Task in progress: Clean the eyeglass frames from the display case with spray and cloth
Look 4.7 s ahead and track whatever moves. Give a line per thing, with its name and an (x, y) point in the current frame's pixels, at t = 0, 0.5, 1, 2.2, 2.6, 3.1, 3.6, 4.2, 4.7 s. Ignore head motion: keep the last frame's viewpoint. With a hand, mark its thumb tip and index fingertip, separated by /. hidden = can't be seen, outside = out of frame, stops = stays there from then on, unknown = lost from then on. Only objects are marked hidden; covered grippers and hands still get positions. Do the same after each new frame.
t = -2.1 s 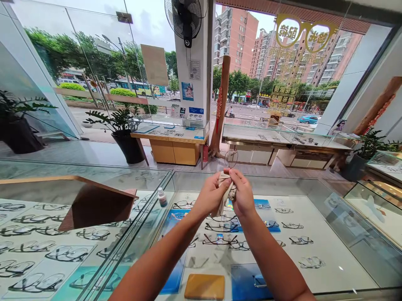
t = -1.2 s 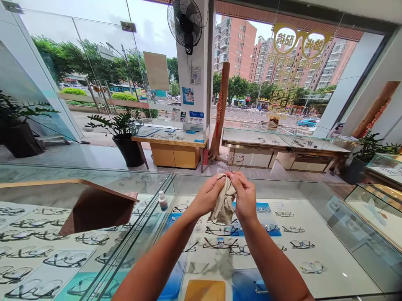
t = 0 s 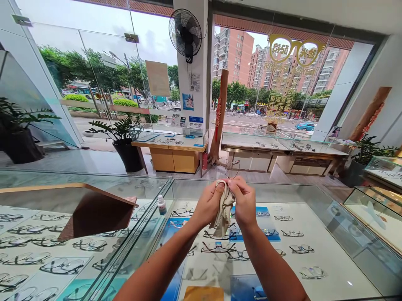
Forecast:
beige cleaning cloth: (222, 209) (158, 224) hidden (101, 261) stops
round thin-rimmed eyeglasses: (232, 171) (240, 179) (240, 213) (230, 277) (233, 239) (233, 199) (228, 195) (230, 199) (230, 198)
left hand: (226, 182)/(232, 188) (151, 209)/(161, 207) (121, 237)/(123, 243) (229, 299)/(220, 257) (209, 267)/(191, 212) (223, 218)/(202, 181) (228, 217)/(205, 180) (214, 204)/(200, 175) (218, 204)/(201, 175)
right hand: (229, 181)/(223, 182) (245, 184)/(236, 185) (254, 218)/(251, 227) (244, 268)/(253, 287) (284, 270)/(280, 198) (262, 215)/(267, 178) (255, 206)/(256, 174) (254, 209)/(263, 179) (253, 213)/(264, 181)

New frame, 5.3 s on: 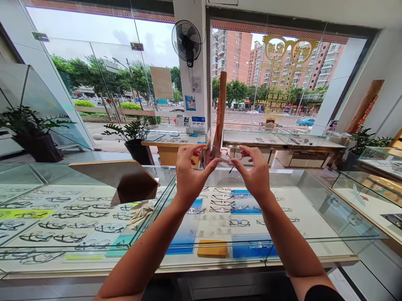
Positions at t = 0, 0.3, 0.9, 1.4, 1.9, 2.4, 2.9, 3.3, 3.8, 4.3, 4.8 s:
round thin-rimmed eyeglasses: (220, 156) (222, 162) (215, 190) (213, 188) (212, 193) (209, 198) (208, 201) (208, 201) (212, 198) (205, 190) (197, 203)
left hand: (217, 159)/(206, 146) (214, 166)/(204, 155) (211, 207)/(200, 196) (208, 209)/(200, 197) (209, 212)/(203, 199) (208, 219)/(206, 205) (208, 221)/(207, 208) (208, 218)/(199, 201) (214, 211)/(213, 212) (200, 194)/(199, 195) (194, 201)/(195, 202)
right hand: (233, 159)/(238, 148) (237, 164)/(242, 153) (240, 196)/(235, 194) (236, 201)/(228, 200) (228, 206)/(225, 202) (217, 217)/(216, 220) (215, 219)/(214, 221) (215, 216)/(215, 220) (215, 214)/(210, 209) (232, 207)/(241, 219) (245, 214)/(255, 227)

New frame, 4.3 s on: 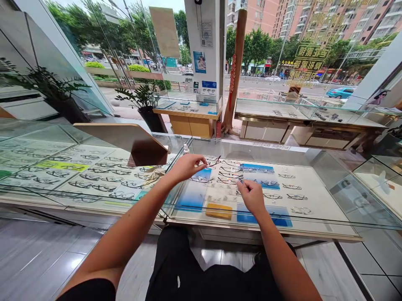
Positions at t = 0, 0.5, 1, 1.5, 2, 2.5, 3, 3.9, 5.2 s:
round thin-rimmed eyeglasses: (207, 165) (201, 175) (196, 174) stops
thin metal eyeglasses with dark temple tips: hidden hidden hidden (206, 163) (217, 168) (225, 179) (224, 180) (224, 175) (229, 181)
left hand: (206, 165)/(205, 166) (200, 170)/(202, 171) (201, 167)/(203, 166) (205, 163)/(203, 164) (217, 168)/(217, 169) (226, 180)/(226, 182) (224, 181)/(223, 184) (221, 177)/(221, 180) (228, 186)/(228, 188)
right hand: (239, 182)/(248, 195) (252, 189)/(260, 202) (246, 192)/(256, 201) (249, 192)/(250, 191) (235, 186)/(238, 184) (229, 182)/(233, 181) (232, 185)/(238, 185) (231, 194)/(232, 183) (227, 192)/(227, 183)

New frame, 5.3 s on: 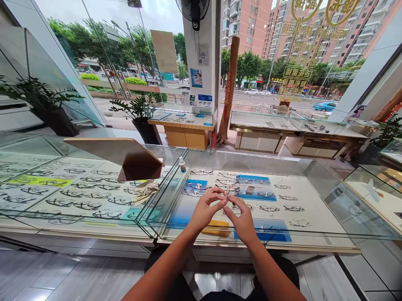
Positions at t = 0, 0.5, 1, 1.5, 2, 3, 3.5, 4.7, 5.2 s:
beige cleaning cloth: (146, 191) (146, 191) (146, 191) (146, 191) (146, 191) (146, 191) (146, 191) (143, 194) (142, 199)
thin metal eyeglasses with dark temple tips: (227, 196) (232, 194) (252, 198) (241, 202) (222, 210) (228, 203) (234, 200) (234, 203) (235, 205)
small spray bottle: (182, 165) (182, 165) (181, 163) (184, 176) (212, 202) (215, 204) hidden (174, 174) (174, 174)
left hand: (226, 201)/(226, 203) (220, 191)/(222, 190) (188, 164)/(183, 160) (179, 165)/(188, 181) (218, 191)/(211, 207) (223, 200)/(211, 215) unknown
right hand: (225, 207)/(224, 198) (232, 203)/(230, 200) (248, 204)/(245, 203) (242, 201)/(240, 201) (222, 203)/(218, 205) (230, 194)/(226, 195) (236, 196)/(232, 196) (238, 198)/(235, 198) (238, 199)/(234, 199)

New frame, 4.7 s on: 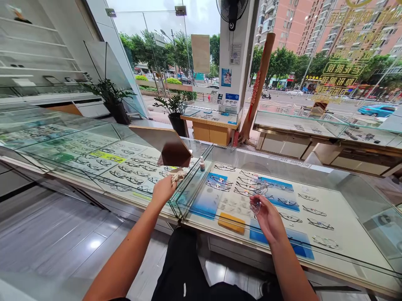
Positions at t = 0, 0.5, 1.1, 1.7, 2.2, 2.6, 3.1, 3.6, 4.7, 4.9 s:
beige cleaning cloth: (177, 177) (177, 181) (209, 189) (239, 205) (247, 199) (248, 195) (253, 195) (252, 199) (258, 200) (255, 197)
thin metal eyeglasses with dark temple tips: (256, 201) (257, 203) (254, 203) (249, 204) (249, 202) (246, 198) stops
left hand: (176, 183)/(173, 181) (182, 179)/(174, 184) (211, 182)/(208, 185) (238, 188)/(233, 195) (235, 199)/(246, 198) (244, 199)/(246, 191) (246, 192)/(238, 190) (251, 196)/(245, 194) (248, 193)/(251, 198) (252, 197)/(249, 195)
right hand: (261, 197)/(257, 197) (261, 198)/(256, 198) (256, 199)/(252, 200) (253, 204)/(248, 206) (251, 204)/(246, 206) (248, 205)/(243, 208) stops

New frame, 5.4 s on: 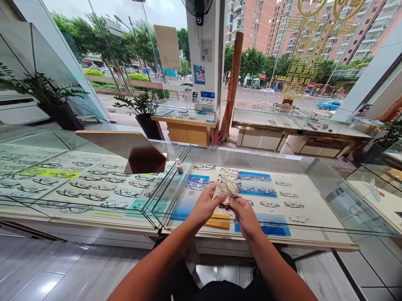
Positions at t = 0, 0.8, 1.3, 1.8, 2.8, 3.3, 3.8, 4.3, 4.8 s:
beige cleaning cloth: (225, 190) (225, 195) (224, 195) (221, 196) (232, 204) (231, 204) (227, 205) (233, 202) (232, 200)
thin metal eyeglasses with dark temple tips: (227, 192) (222, 205) (222, 205) (224, 203) (232, 185) (232, 184) (232, 183) stops
left hand: (229, 194)/(229, 190) (217, 183)/(222, 192) (218, 182)/(223, 190) (213, 183)/(223, 185) (230, 201)/(237, 191) (230, 195)/(235, 195) (231, 194)/(235, 193) (232, 191)/(237, 194) (234, 193)/(239, 188)
right hand: (227, 200)/(223, 205) (220, 204)/(215, 207) (219, 202)/(214, 207) (229, 198)/(224, 201) (233, 188)/(231, 190) (232, 188)/(230, 189) (232, 188)/(230, 189) (235, 186)/(232, 186) (235, 184)/(233, 185)

